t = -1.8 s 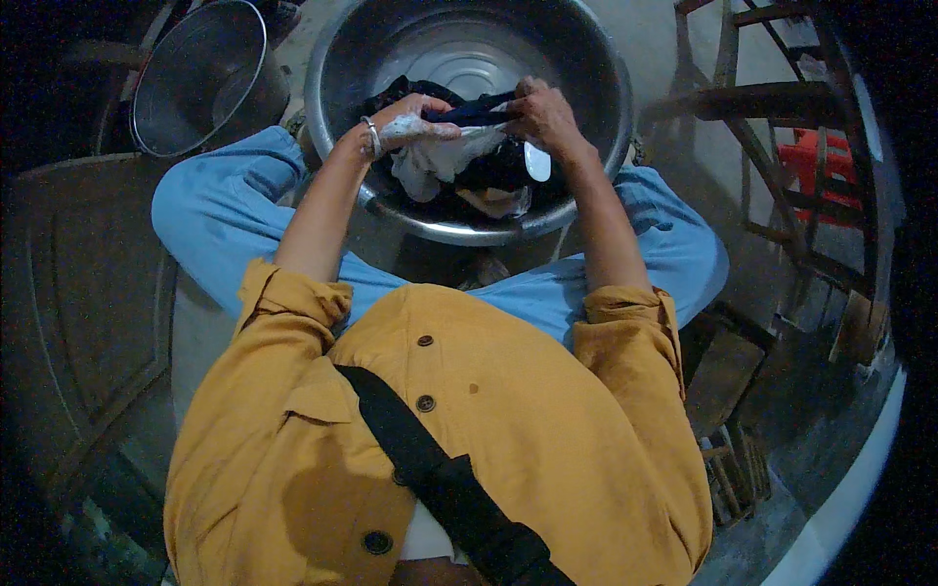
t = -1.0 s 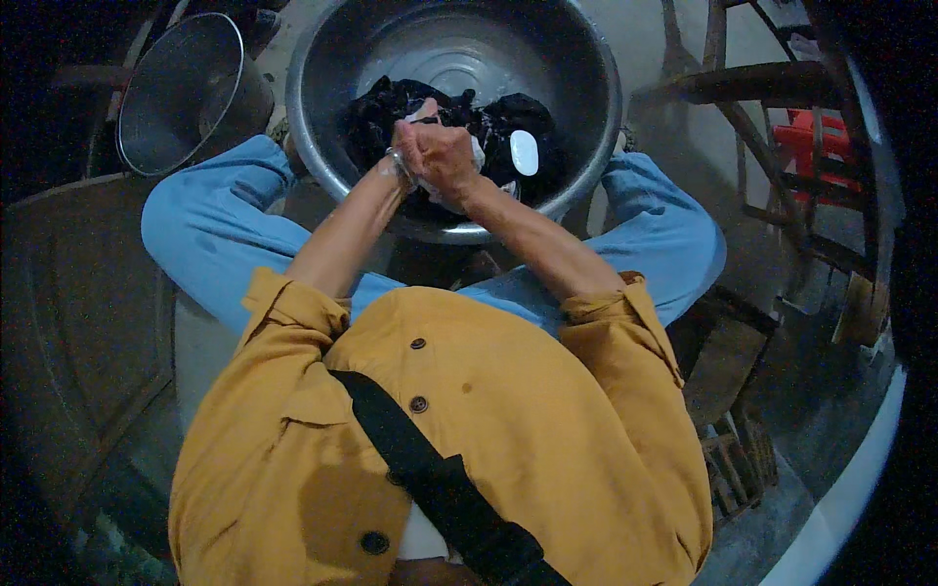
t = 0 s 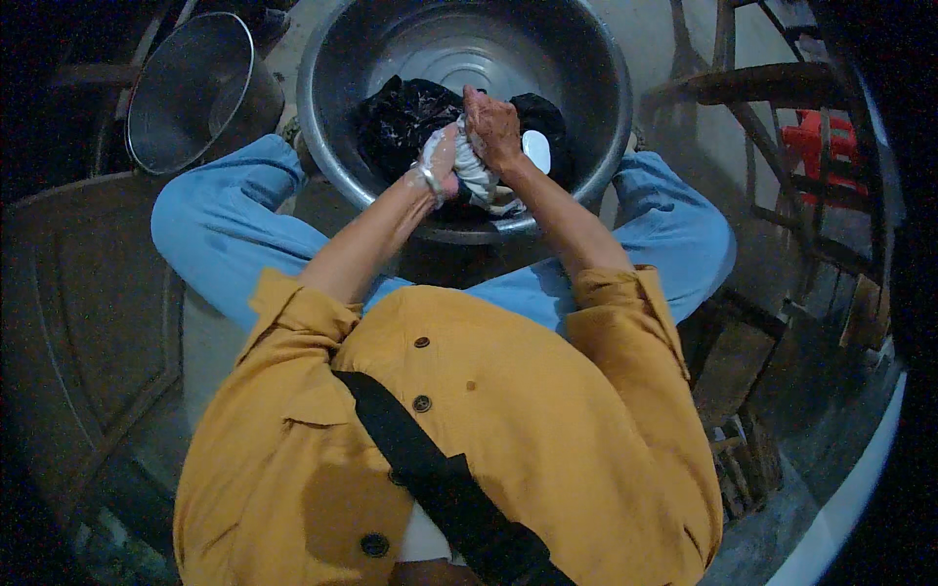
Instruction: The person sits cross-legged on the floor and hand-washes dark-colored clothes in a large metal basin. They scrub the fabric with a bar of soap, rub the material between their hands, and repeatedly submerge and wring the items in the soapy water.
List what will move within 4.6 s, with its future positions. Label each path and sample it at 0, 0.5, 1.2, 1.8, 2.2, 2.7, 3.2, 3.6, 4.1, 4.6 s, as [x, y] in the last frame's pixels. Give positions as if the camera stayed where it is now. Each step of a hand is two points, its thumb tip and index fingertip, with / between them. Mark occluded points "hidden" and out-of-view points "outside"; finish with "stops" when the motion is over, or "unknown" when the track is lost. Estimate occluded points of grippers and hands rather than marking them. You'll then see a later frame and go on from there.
light gray cloth with dark trim: [472, 164] [482, 142] [463, 152] [457, 136] [481, 133] [452, 141] [470, 150] [466, 125] [478, 83] [550, 64]
large black garment: [407, 120] [407, 120] [407, 120] [407, 120] [407, 120] [407, 120] [407, 120] [407, 120] [407, 120] [447, 134]
left hand: [460, 121]/[481, 124] [465, 134]/[472, 108] [459, 97]/[478, 121] [440, 77]/[460, 90] [446, 95]/[463, 107] [460, 107]/[454, 102] [452, 107]/[471, 116] [445, 69]/[476, 87] [420, 48]/[438, 52] [436, 141]/[433, 125]
right hand: [464, 105]/[464, 107] [510, 77]/[506, 91] [461, 88]/[468, 89] [478, 87]/[473, 76] [443, 105]/[447, 104] [480, 129]/[475, 115] [452, 106]/[462, 110] [476, 89]/[469, 100] [526, 76]/[530, 59] [519, 103]/[527, 96]

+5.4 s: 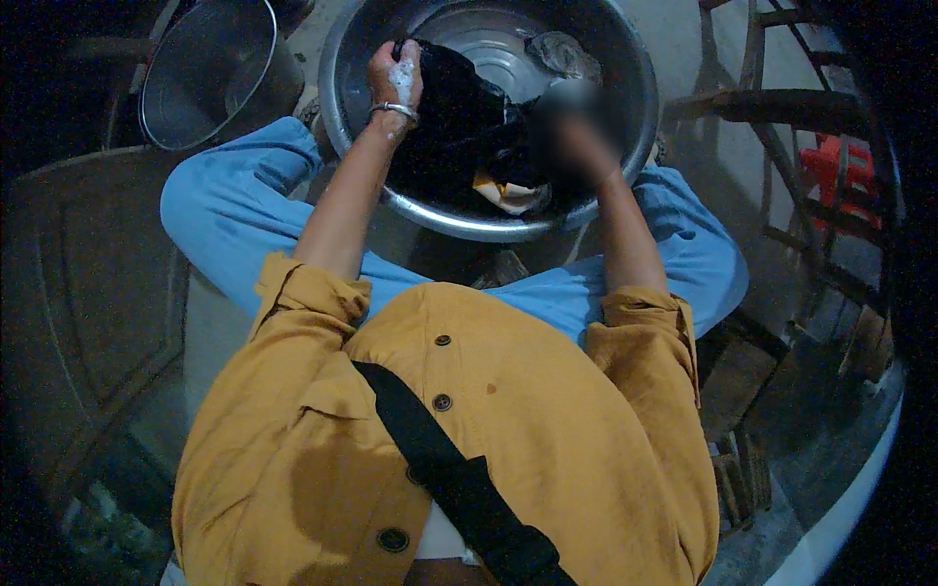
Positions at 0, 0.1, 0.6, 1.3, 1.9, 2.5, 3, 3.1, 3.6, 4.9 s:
large black garment: [447, 117] [446, 112] [469, 103] [457, 104] [455, 100] [479, 63] [471, 29] [487, 28] [510, 103] [566, 127]
left hand: [414, 44]/[397, 47] [419, 40]/[400, 44] [460, 127]/[467, 69] [437, 40]/[439, 47] [427, 26]/[435, 17] [306, 21]/[314, 25] outside outside [469, 130]/[484, 104] [462, 71]/[486, 36]
right hand: [555, 133]/[549, 118] [546, 124]/[539, 103] [507, 119]/[501, 112] [559, 85]/[559, 88] [489, 128]/[487, 99] [627, 65]/[624, 31] [579, 56]/[619, 25] [542, 34]/outside [578, 52]/outside [652, 48]/[655, 86]

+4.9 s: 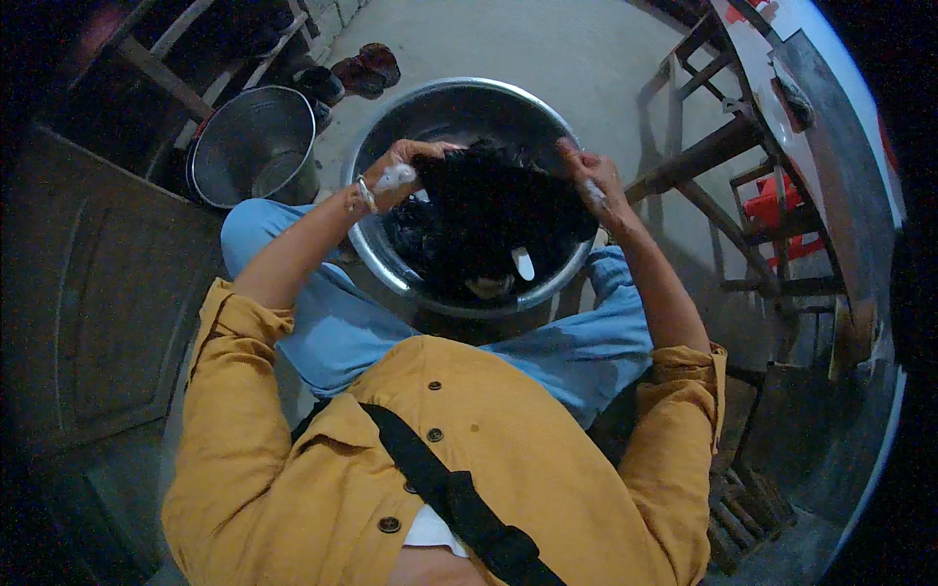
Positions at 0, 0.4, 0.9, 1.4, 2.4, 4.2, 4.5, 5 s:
large black garment: [495, 205] [476, 218] [468, 195] [464, 181] [461, 113] [484, 114] [483, 96] [487, 187]
left hand: [433, 178]/[447, 155] [437, 202]/[448, 205] [448, 157]/[458, 164] [398, 125]/[412, 123] [371, 31]/[386, 12] outside [385, 103]/[393, 96] [451, 197]/[435, 230]
right hand: [554, 147]/[565, 175] [509, 166]/[509, 170] [497, 190]/[492, 172] [553, 195]/[543, 184] [634, 32]/[625, 20] [528, 6]/outside [560, 49]/[567, 11] [417, 253]/[411, 248]

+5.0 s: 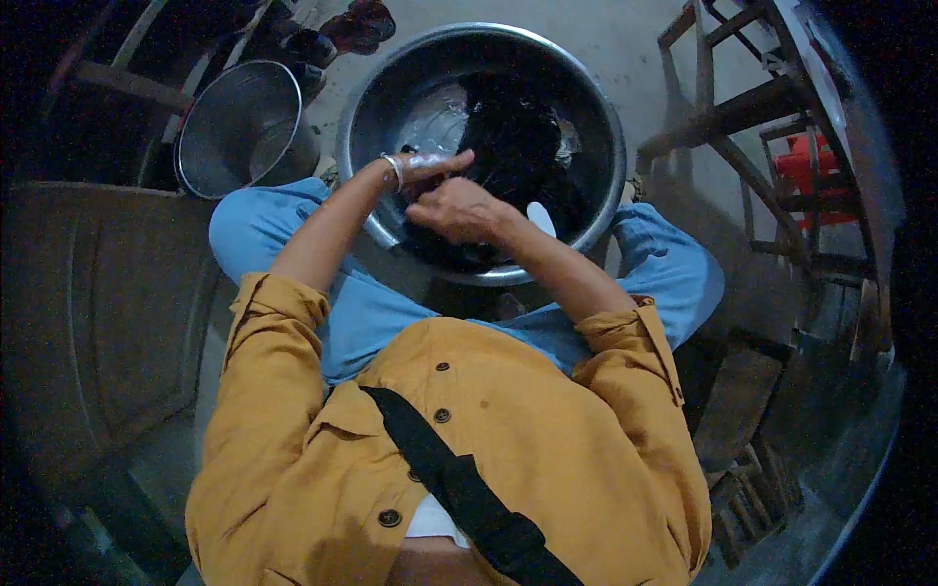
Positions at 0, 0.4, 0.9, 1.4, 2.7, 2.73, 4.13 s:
large black garment: [506, 146] [504, 170] [475, 146] [479, 146] [438, 162] [439, 161] [500, 190]
left hand: [467, 159]/[452, 192] [478, 189]/[474, 179] [472, 133]/[474, 111] [434, 104]/[444, 112] [391, 67]/[404, 58] [409, 91]/[416, 75] [458, 176]/[465, 176]
right hand: [433, 221]/[426, 216] [423, 243]/[419, 241] [538, 117]/[475, 115] [549, 82]/[519, 79] [532, 230]/[538, 209] [533, 231]/[537, 209] [554, 191]/[555, 175]

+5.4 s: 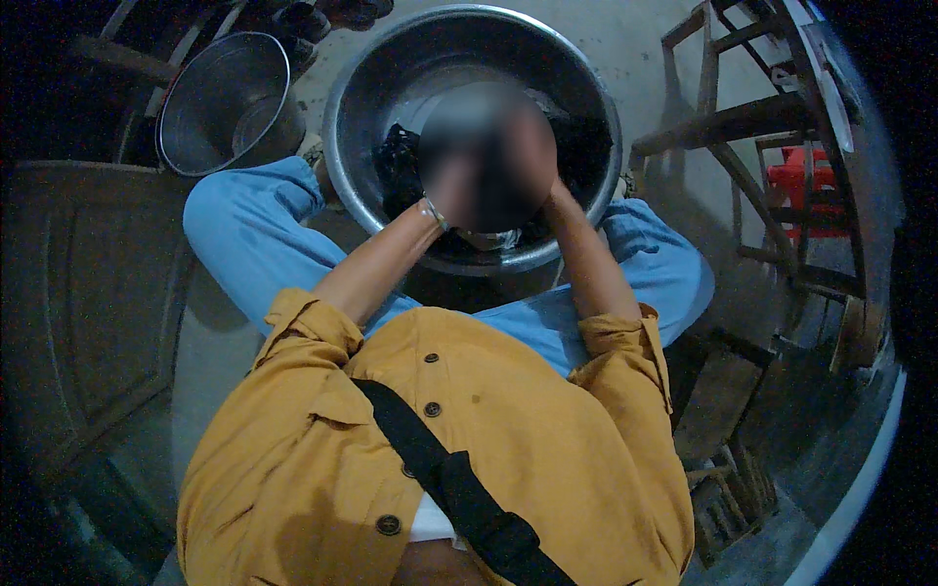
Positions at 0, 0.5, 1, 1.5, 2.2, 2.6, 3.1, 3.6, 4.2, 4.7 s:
large black garment: [491, 176] [463, 176] [466, 176] [490, 168] [490, 179] [486, 163] [513, 160] [487, 191] [478, 163] [479, 174]
white oval soap bar: hidden hidden hidden hidden hidden hidden [596, 113] hidden hidden [536, 206]
left hand: [481, 150]/[500, 147] [482, 146]/[504, 142] [465, 149]/[492, 146] [462, 130]/[491, 137] [486, 143]/[498, 143] [480, 118]/[499, 127] [481, 188]/[480, 153] [473, 154]/[493, 153] [452, 133]/[463, 108] [471, 164]/[459, 141]
right hand: [499, 145]/[499, 120] [473, 145]/[472, 127] [470, 136]/[469, 114] [569, 136]/[574, 138] [502, 129]/[487, 135] [515, 125]/[502, 126] [580, 125]/[581, 105] [478, 143]/[484, 127] [506, 165]/[506, 166] [507, 156]/[500, 136]

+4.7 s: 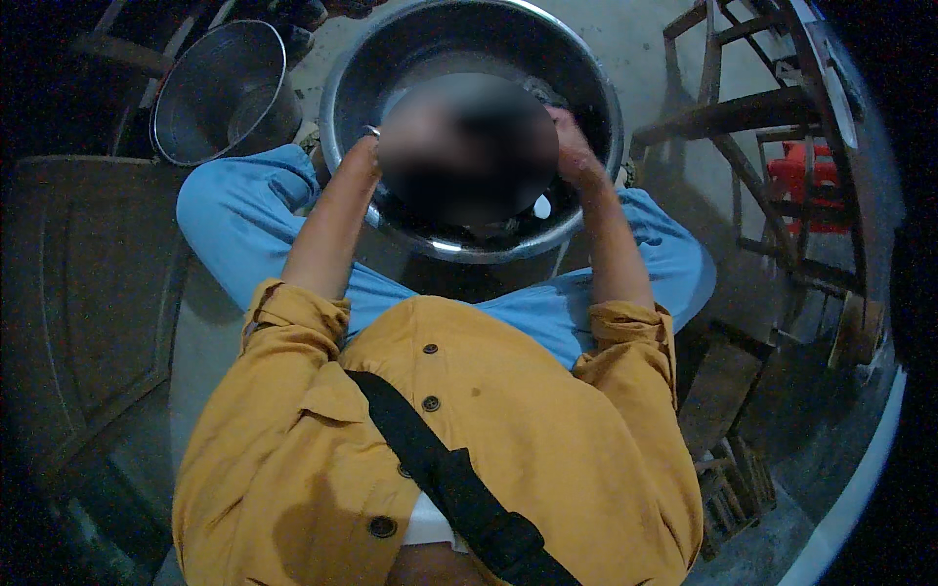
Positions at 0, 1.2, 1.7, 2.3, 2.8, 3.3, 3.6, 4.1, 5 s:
large black garment: [484, 161] [484, 150] [504, 170] [475, 141] [504, 162] [452, 179] [458, 162] [476, 182] [502, 167]
left hand: [475, 150]/[462, 126] [455, 94]/[458, 98] [474, 122]/[486, 132] [444, 129]/[452, 97] [466, 124]/[485, 132] [442, 134]/[451, 116] [441, 104]/[452, 104] [462, 127]/[476, 145] [446, 112]/[463, 123]
right hand: [513, 143]/[505, 122] [529, 107]/[527, 110] [443, 138]/[449, 129] [505, 106]/[507, 104] [458, 130]/[459, 127] [469, 149]/[468, 134] [487, 126]/[484, 110] [450, 137]/[451, 141] [425, 160]/[432, 150]

